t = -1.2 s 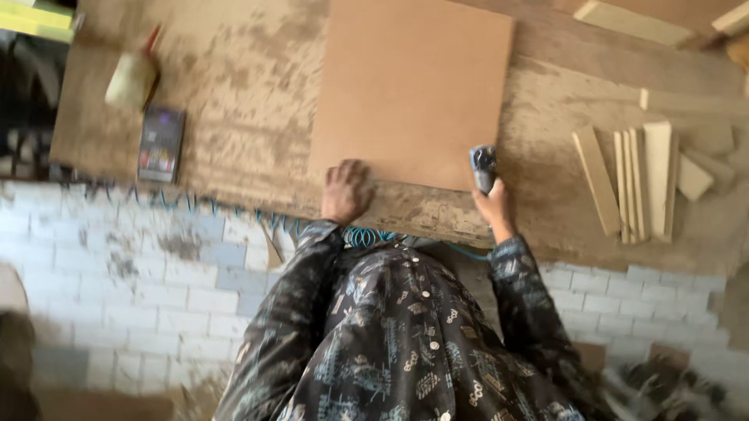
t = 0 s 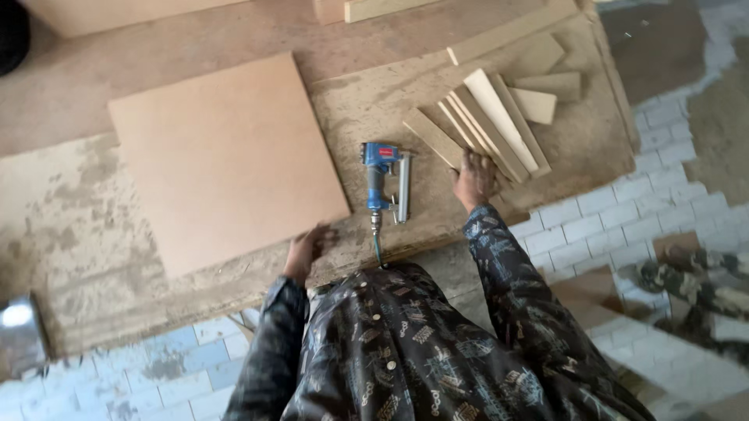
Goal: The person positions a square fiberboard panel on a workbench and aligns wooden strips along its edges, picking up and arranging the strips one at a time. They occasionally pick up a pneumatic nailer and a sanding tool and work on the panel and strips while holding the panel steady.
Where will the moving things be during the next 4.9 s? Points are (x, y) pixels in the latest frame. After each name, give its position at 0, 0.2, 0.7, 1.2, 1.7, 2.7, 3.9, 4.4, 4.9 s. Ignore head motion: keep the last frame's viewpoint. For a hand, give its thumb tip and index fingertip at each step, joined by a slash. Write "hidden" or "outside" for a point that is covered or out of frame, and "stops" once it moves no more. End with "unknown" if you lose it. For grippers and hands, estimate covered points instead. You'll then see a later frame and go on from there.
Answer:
square brown fiberboard panel: (229, 161) (232, 150) (244, 158) (244, 158) (244, 158) (249, 150) (255, 145) (260, 142) (268, 147)
blue pneumatic nailer: (382, 175) (382, 175) (382, 175) (382, 175) (382, 175) (382, 175) (397, 159) (289, 224) (324, 213)
pale wooden strip: (438, 141) (442, 130) (264, 263) (266, 278) (284, 250) (280, 236) hidden hidden hidden
left hand: (317, 225)/(328, 226) (312, 211)/(319, 215) (250, 278)/(250, 269) (252, 280)/(224, 263) (247, 272)/(241, 265) (244, 263)/(200, 250) (276, 249)/(253, 227) stops
right hand: (451, 166)/(466, 140) (450, 158)/(458, 143) (314, 255)/(302, 245) (297, 273)/(294, 242) (312, 243)/(301, 234) (350, 210)/(356, 178) (388, 184)/(408, 155) (297, 239)/(305, 231) (323, 227)/(335, 228)

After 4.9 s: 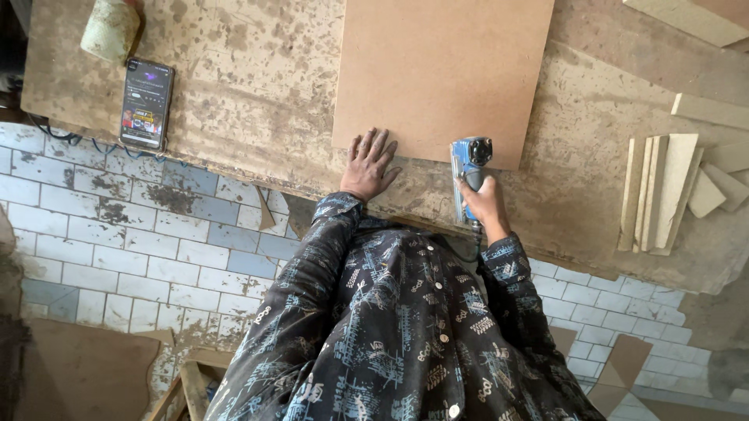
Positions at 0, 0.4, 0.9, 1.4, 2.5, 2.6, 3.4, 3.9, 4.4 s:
square brown fiberboard panel: (442, 68) (438, 50) (432, 50) (534, 87) outside outside outside outside hidden
blue pneumatic nailer: (470, 170) (533, 153) (537, 171) stops
square brown fiberboard panel: hidden hidden outside outside outside outside outside (407, 12) (411, 29)
pale wooden strip: (631, 193) (631, 193) (631, 193) (631, 193) (631, 193) (631, 193) (612, 185) (514, 145) (389, 148)
left hand: (399, 169)/(394, 141) (391, 163)/(384, 133) (331, 111)/(318, 89) (441, 133)/(434, 95) outside outside outside (410, 123)/(415, 82) (314, 156)/(302, 125)
right hand: (456, 180)/(462, 186) (512, 164)/(536, 160) (438, 142)/(418, 143) (540, 139)/(534, 129) (598, 171)/(624, 167) (588, 188)/(621, 182) (602, 204)/(612, 206) (511, 177)/(515, 169) (414, 168)/(432, 144)

